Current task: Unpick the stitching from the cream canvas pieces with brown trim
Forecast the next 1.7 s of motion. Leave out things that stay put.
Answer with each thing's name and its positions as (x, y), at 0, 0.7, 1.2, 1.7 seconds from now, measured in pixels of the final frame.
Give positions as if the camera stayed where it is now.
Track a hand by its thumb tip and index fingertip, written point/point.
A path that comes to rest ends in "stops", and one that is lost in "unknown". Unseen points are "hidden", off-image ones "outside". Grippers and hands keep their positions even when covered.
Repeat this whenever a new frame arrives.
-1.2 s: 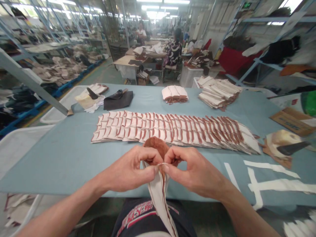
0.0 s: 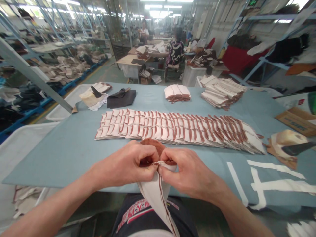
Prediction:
cream canvas piece with brown trim: (156, 181) (154, 176) (156, 170) (162, 168)
left hand: (150, 167)/(151, 173) (150, 156)/(149, 164) (154, 157)/(161, 157) (156, 155)/(166, 160)
right hand: (162, 168)/(166, 170) (160, 160)/(161, 164) (161, 157)/(164, 162) (166, 158)/(165, 163)

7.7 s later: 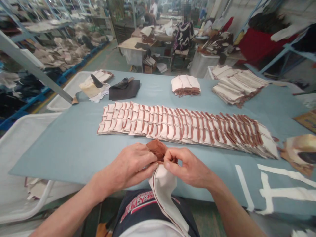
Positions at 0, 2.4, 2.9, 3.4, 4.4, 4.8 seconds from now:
white tape strip: (244, 187) (244, 187) (239, 167) (221, 165) (178, 185) (178, 171)
right hand: (167, 164)/(171, 171) (216, 168)/(217, 170) (240, 168)/(244, 168) (226, 157)/(223, 162) (176, 172)/(175, 178) (181, 158)/(171, 168)

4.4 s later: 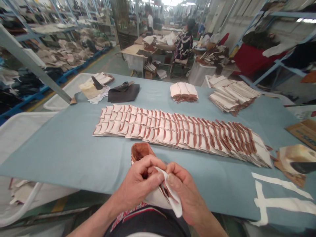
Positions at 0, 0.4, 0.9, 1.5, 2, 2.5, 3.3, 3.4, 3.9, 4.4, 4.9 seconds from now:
cream canvas piece with brown trim: (151, 184) (153, 186) (147, 171) (144, 169) (152, 172) (147, 172) (146, 170) (147, 171) (147, 171) (146, 167) (146, 167)
white tape strip: (170, 190) (171, 175) (159, 160) (160, 162) (165, 164) (154, 163) (154, 161) (155, 161) (156, 159) (153, 161) (152, 168)
left hand: (166, 173)/(162, 173) (166, 166)/(159, 173) (143, 149)/(146, 167) (150, 164)/(146, 173) (152, 154)/(154, 170) (152, 156)/(140, 175) (152, 154)/(145, 171) (153, 155)/(147, 171) (151, 159)/(152, 166) (151, 162)/(150, 167) (146, 165)/(147, 171)
right hand: (169, 176)/(168, 182) (174, 162)/(164, 172) (162, 159)/(161, 167) (162, 165)/(161, 169) (168, 161)/(168, 171) (159, 160)/(160, 171) (156, 159)/(160, 168) (157, 158)/(160, 167) (156, 155)/(159, 164) (155, 158)/(157, 165) (152, 159)/(154, 165)

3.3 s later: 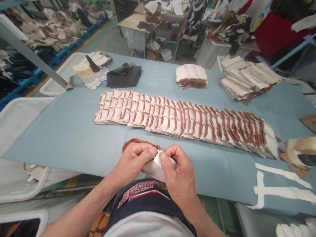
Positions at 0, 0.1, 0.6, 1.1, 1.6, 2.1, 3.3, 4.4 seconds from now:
cream canvas piece with brown trim: (151, 166) (151, 166) (152, 166) (150, 161) (151, 161) (156, 172) (163, 192) (167, 185)
white tape strip: (162, 160) (163, 160) (163, 157) (159, 158) (158, 167) (169, 184) (177, 229) (179, 214)
left hand: (157, 149)/(150, 166) (158, 149)/(151, 166) (156, 154)/(157, 160) (156, 156)/(154, 162) (151, 160)/(152, 166) (154, 164)/(153, 169) (160, 185)/(170, 189) (167, 176)/(160, 186)
right hand: (162, 153)/(166, 163) (163, 152)/(166, 162) (162, 149)/(164, 158) (160, 151)/(162, 159) (157, 153)/(159, 159) (163, 155)/(159, 157) (170, 191)/(177, 192) (178, 176)/(174, 184)

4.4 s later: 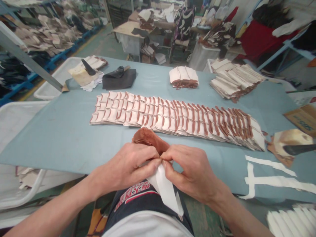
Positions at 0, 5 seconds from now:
right hand: (167, 159)/(163, 166) (175, 155)/(174, 157)

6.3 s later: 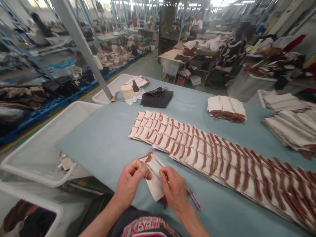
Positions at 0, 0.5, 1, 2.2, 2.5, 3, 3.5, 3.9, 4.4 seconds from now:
cream canvas piece with brown trim: (154, 176) (157, 174) (169, 191) outside outside (174, 229) outside (173, 220) (167, 218)
left hand: (144, 164)/(140, 172) (150, 164)/(148, 167) (166, 170)/(163, 178) (180, 227)/(171, 230) (181, 214)/(171, 218) (179, 197)/(173, 210) (181, 204)/(170, 217) (179, 212)/(163, 222) (169, 214)/(157, 219)
right hand: (161, 173)/(160, 172) (158, 175)/(163, 165) (177, 185)/(175, 187) (183, 232)/(185, 225) (177, 209)/(184, 219) (179, 203)/(181, 212) (185, 204)/(178, 203) (187, 206)/(184, 212) (186, 211)/(181, 214)

